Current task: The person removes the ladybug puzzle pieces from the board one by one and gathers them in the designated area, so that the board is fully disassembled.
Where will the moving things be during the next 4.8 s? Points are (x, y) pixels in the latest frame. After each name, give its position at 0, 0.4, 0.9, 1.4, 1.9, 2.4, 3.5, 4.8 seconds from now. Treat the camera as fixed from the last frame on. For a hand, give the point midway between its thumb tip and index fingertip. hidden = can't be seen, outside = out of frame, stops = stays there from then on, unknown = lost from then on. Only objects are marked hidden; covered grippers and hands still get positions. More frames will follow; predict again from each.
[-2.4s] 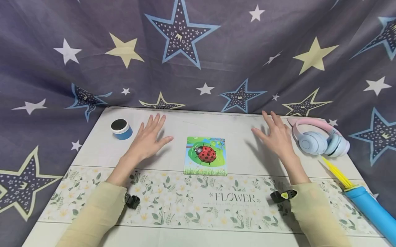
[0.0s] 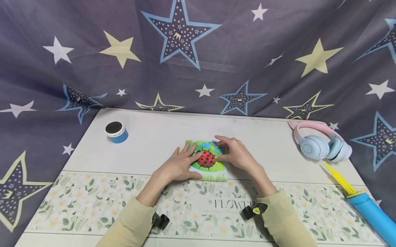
blue and green corner puzzle piece: (217, 147) (217, 147) (218, 147) (218, 147) (217, 147) (217, 148) (222, 147) (276, 150)
right hand: (211, 147) (211, 150) (209, 150) (208, 150) (208, 151) (209, 151) (218, 147) (271, 150)

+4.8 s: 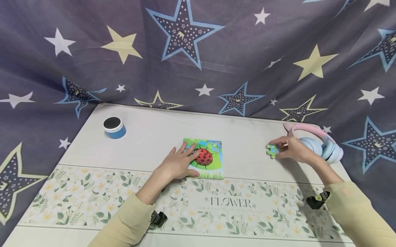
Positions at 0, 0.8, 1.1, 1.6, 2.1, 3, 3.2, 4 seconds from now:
right hand: (267, 150) (268, 151) (268, 150) (263, 133) (240, 125) (207, 139) (204, 143) (203, 148)

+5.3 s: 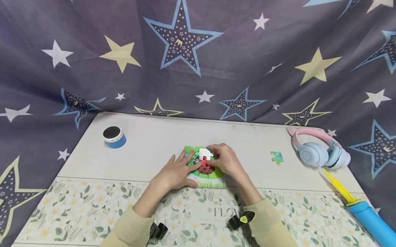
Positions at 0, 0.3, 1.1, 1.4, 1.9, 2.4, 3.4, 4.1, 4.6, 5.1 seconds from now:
blue, green and red edge puzzle piece: (205, 153) (205, 152) (205, 150) (209, 149) (232, 145) (250, 147) (258, 152) stops
right hand: (202, 154) (203, 154) (203, 151) (207, 149) (230, 145) (248, 147) (256, 152) (256, 154) (251, 138) (231, 127)

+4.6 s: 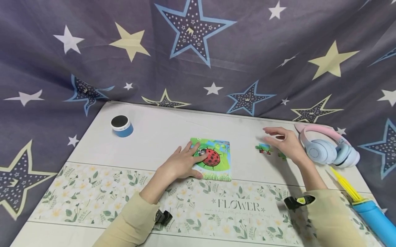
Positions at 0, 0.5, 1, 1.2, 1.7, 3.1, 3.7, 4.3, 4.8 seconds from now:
right hand: (259, 133) (238, 121) (212, 127) (206, 131) (201, 142) (198, 145) (197, 146) (197, 145) (200, 143)

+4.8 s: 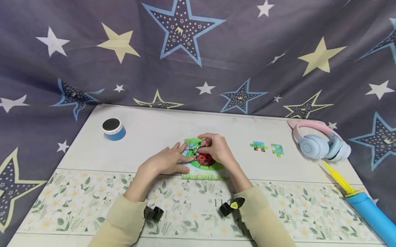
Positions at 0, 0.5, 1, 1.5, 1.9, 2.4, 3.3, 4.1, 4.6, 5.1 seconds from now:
green corner puzzle piece with ladybug eye: (195, 145) (215, 141) (233, 139) (236, 141) stops
right hand: (194, 143) (213, 141) (231, 139) (234, 141) (234, 141) (234, 142) (235, 133) (203, 138) (192, 149) (190, 156)

